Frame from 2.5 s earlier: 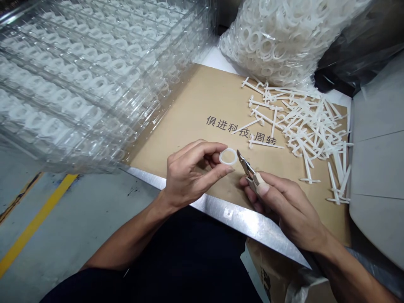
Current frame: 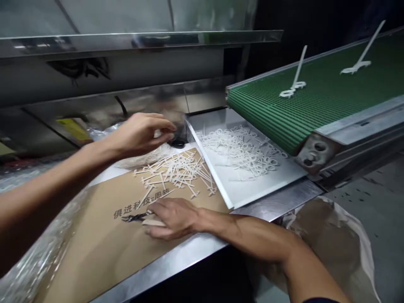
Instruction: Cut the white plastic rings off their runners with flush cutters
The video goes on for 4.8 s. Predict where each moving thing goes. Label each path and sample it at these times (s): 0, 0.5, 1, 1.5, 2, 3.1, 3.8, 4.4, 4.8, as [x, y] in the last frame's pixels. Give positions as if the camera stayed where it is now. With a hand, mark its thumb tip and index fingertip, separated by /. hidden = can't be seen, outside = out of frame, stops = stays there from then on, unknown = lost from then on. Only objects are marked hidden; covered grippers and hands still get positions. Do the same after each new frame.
flush cutters with cream handles: [145, 219] [154, 222] [148, 217] [160, 200] [160, 204] [162, 209] [156, 217] [142, 240] [141, 241]
white plastic ring: hidden hidden [200, 116] [99, 233] [111, 248] [128, 243] [98, 248] [112, 242] [109, 243]
white plastic runner: hidden hidden [211, 115] [119, 218] [127, 233] [139, 229] [120, 222] [132, 218] [127, 220]
white plastic ring: hidden hidden [220, 117] [136, 210] [144, 227] [149, 216] [131, 211] [143, 210] [140, 211]
left hand: [172, 134]/[176, 132] [227, 141]/[228, 141] [204, 118]/[198, 122] [98, 232]/[102, 236] [109, 242]/[118, 244] [130, 247]/[126, 237] [102, 253]/[92, 245] [116, 244]/[111, 238] [111, 244]/[107, 239]
right hand: [145, 234]/[150, 216] [144, 237]/[149, 216] [150, 229]/[156, 214] [162, 203]/[166, 196] [159, 212]/[157, 200] [161, 216]/[158, 203] [156, 227]/[150, 218] [139, 244]/[142, 250] [136, 246]/[141, 254]

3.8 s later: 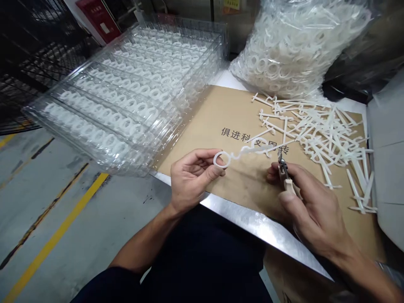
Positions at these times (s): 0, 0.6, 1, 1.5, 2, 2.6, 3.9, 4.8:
flush cutters with cream handles: [286, 178] [267, 194] [265, 194] [265, 196] [263, 196] [263, 196] [260, 188] [254, 207]
white plastic ring: [222, 160] [231, 164] [228, 161] [232, 165] [235, 168] [236, 170] [234, 167] [333, 25]
white plastic runner: [247, 150] [255, 154] [248, 152] [256, 161] [260, 161] [262, 163] [320, 169] [320, 169]
white plastic ring: [259, 146] [266, 153] [263, 151] [271, 154] [273, 156] [273, 158] [290, 163] [290, 163]
left hand: [223, 168]/[219, 153] [235, 170]/[230, 158] [231, 166]/[227, 156] [235, 173]/[230, 158] [238, 177]/[233, 161] [239, 179]/[235, 163] [237, 173]/[231, 160] [356, 20]/[348, 15]
right hand: [280, 189]/[272, 170] [276, 204]/[252, 196] [274, 204]/[250, 200] [270, 202]/[250, 201] [267, 203]/[249, 200] [265, 199]/[249, 200] [260, 192]/[265, 213] [258, 217]/[251, 217]

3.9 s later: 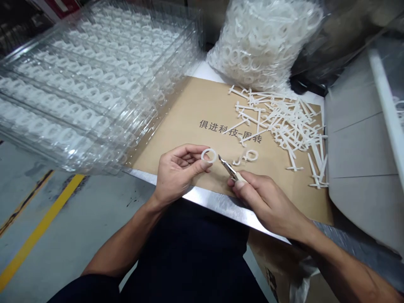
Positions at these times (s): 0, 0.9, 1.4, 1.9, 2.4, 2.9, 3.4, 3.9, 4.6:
flush cutters with cream handles: [234, 174] [229, 192] [226, 197] [231, 200] [230, 199] [230, 201] [241, 183] [240, 176] [239, 174]
white plastic ring: [209, 157] [285, 19] [297, 33] hidden hidden hidden hidden hidden hidden
white plastic runner: [240, 160] [240, 160] [240, 160] [240, 160] [240, 160] [242, 128] [236, 132] [230, 146] [234, 148]
white plastic ring: [251, 156] [251, 156] [251, 156] [243, 148] [236, 140] [230, 133] [220, 138] [210, 150] [212, 153]
left hand: [211, 162]/[206, 151] [301, 15]/[297, 11] [292, 47]/[298, 47] [258, 147]/[269, 154] unknown
right hand: [233, 178]/[238, 197] [232, 201]/[227, 202] [229, 209]/[230, 208] [230, 207]/[225, 203] [230, 205]/[221, 193] [228, 209]/[223, 203] [240, 194]/[239, 198] [240, 183]/[238, 192] [238, 179]/[235, 189]

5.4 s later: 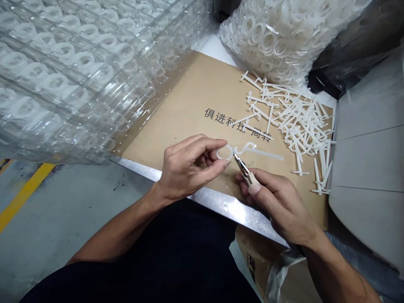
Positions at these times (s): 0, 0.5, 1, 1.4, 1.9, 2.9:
flush cutters with cream handles: [247, 174] [250, 173] [251, 172] [251, 176] [248, 174] [256, 170]
white plastic runner: [256, 151] [260, 149] [262, 145] [264, 143] [249, 145] [260, 144]
right hand: [248, 182]/[253, 197] [250, 178]/[238, 185] [251, 177]/[238, 186] [252, 177]/[239, 190] [249, 177]/[242, 197] [259, 173]/[243, 181]

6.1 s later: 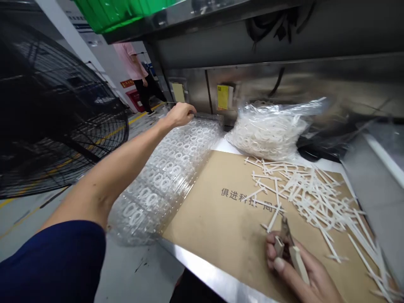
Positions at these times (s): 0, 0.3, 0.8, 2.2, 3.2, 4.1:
flush cutters with cream handles: hidden [270, 272] [234, 275] [245, 256] [266, 280] [263, 265]
white plastic runner with ring: hidden hidden hidden outside [253, 220] [258, 222]
left hand: [191, 118]/[196, 114] [231, 152]/[235, 149] [270, 199]/[273, 199] outside [239, 237]/[237, 223] [239, 243]/[236, 226]

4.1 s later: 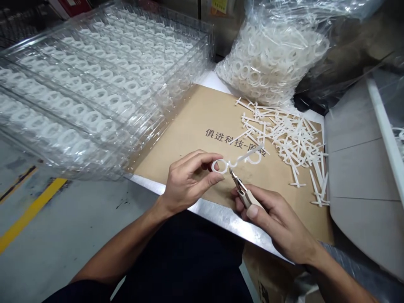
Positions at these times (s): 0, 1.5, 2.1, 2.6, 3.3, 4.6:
flush cutters with cream handles: [244, 192] [244, 191] [243, 191] [243, 188] [243, 194] [231, 220]
white plastic runner with ring: [246, 157] [249, 163] [250, 165] [257, 167] [272, 162] [258, 147]
right hand: [245, 206]/[240, 210] [244, 200]/[233, 203] [241, 198]/[233, 204] [240, 193]/[242, 210] [239, 201]/[251, 217] [228, 245]/[239, 231]

